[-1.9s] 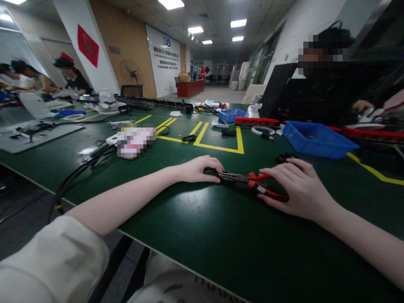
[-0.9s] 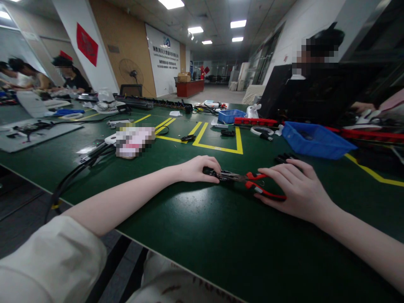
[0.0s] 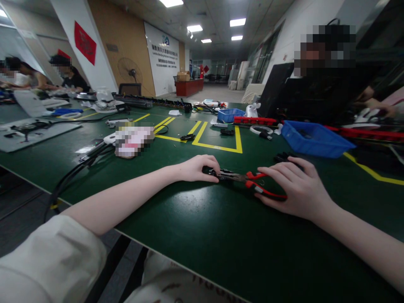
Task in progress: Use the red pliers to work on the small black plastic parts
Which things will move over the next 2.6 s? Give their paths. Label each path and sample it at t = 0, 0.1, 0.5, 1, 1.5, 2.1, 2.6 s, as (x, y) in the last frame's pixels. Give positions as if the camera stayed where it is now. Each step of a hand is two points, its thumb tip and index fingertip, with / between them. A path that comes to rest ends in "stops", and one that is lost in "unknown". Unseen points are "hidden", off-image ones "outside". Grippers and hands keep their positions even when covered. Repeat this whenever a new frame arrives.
right hand: (258, 189)/(257, 171) (258, 189)/(257, 172) (259, 190)/(257, 172) (259, 191)/(257, 174) (259, 192)/(257, 177) stops

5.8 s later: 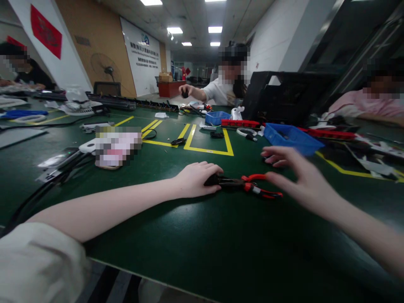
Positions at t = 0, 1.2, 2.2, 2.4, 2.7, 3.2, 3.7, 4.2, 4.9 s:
red-handled needle-nose pliers: (249, 185) (263, 183) (262, 188) (261, 188) (261, 187) (262, 188) (262, 188) (257, 186) (265, 186)
small black plastic part: (215, 179) (229, 184) (235, 190) (234, 189) (235, 190) (234, 189) (235, 189) (234, 189) (239, 194)
left hand: (218, 188)/(220, 174) (238, 195)/(229, 181) (244, 203)/(237, 190) (244, 202)/(237, 190) (245, 203)/(237, 190) (244, 201)/(238, 188) (246, 201)/(237, 189) (243, 199)/(241, 188) (241, 205)/(235, 195)
right hand: (261, 176)/(259, 154) (266, 180)/(256, 174) (254, 189)/(257, 184) (259, 184)/(258, 185) (259, 183)/(258, 185) (257, 183)/(259, 187) (251, 187)/(258, 189) (254, 181)/(253, 185) (262, 190)/(253, 183)

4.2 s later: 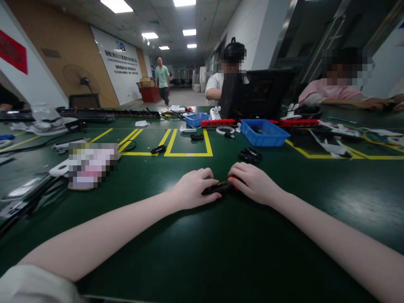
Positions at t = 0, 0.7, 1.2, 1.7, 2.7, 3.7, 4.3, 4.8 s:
red-handled needle-nose pliers: (231, 183) (238, 184) (240, 187) (237, 185) (242, 180) (243, 179) (241, 175) (239, 175)
small black plastic part: (212, 189) (217, 193) (217, 187) (210, 184) (212, 182) (216, 181) (208, 180) (207, 177)
left hand: (220, 196)/(219, 187) (219, 203)/(214, 194) (218, 195)/(216, 191) (210, 189)/(214, 179) (205, 186)/(210, 183) (210, 182)/(210, 179) (197, 184)/(203, 177) (198, 180)/(202, 178)
right hand: (228, 178)/(230, 181) (237, 185)/(230, 180) (239, 193)/(232, 179) (237, 192)/(231, 175) (242, 185)/(238, 172) (243, 183)/(239, 173) (243, 179)/(239, 168) (242, 180)/(238, 168)

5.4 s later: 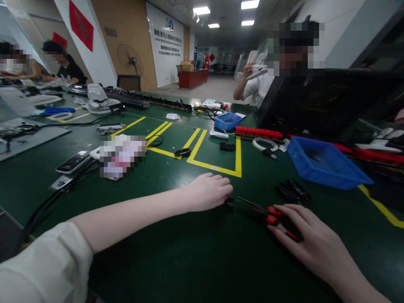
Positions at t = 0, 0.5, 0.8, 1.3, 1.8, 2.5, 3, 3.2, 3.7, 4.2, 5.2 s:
red-handled needle-nose pliers: (270, 216) (261, 218) (260, 219) (261, 221) (260, 223) (256, 223) (262, 225) (262, 225) (260, 225) (257, 228) (263, 227)
small black plastic part: (228, 201) (225, 202) (222, 201) (219, 201) (220, 204) (221, 205) (222, 207) stops
left hand: (226, 198)/(227, 195) (226, 202)/(228, 202) (226, 202)/(228, 203) (222, 204)/(225, 198) (220, 212)/(222, 206) (223, 217)/(225, 205) (222, 215)/(226, 208) (222, 215)/(226, 209) (223, 216)/(224, 211) (224, 215)/(224, 214) (224, 211)/(224, 213)
right hand: (273, 227)/(272, 207) (266, 229)/(264, 207) (263, 230)/(262, 211) (265, 233)/(262, 213) (263, 232)/(261, 216) (259, 232)/(257, 215) (265, 234)/(262, 215) (265, 234)/(262, 216) (264, 234)/(260, 216) (260, 236)/(258, 219) (266, 234)/(269, 215)

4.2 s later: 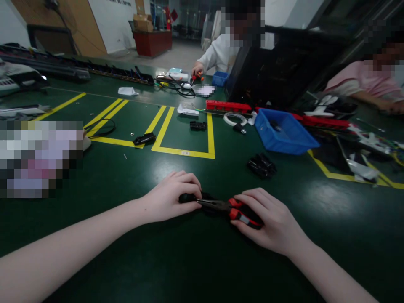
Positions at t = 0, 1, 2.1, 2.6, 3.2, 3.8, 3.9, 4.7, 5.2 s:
small black plastic part: (194, 199) (196, 197) (198, 195) (201, 193) (203, 191) (205, 191) (206, 191) (204, 193) (202, 194)
left hand: (199, 204)/(200, 203) (199, 199)/(199, 200) (197, 203)/(201, 197) (197, 201)/(201, 196) (197, 199)/(201, 197) (198, 198)/(201, 196) (199, 196)/(201, 196) (198, 197)/(202, 197) (202, 201)/(203, 198)
right hand: (235, 216)/(233, 200) (241, 214)/(244, 194) (240, 215)/(241, 197) stops

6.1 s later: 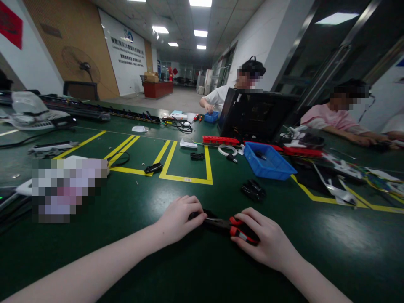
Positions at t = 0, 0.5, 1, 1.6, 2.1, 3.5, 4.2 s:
left hand: (205, 214)/(202, 220) (202, 228)/(205, 219) (200, 223)/(202, 221) (201, 221)/(202, 220) (201, 220)/(201, 219) (198, 219)/(204, 214) (197, 225)/(203, 212)

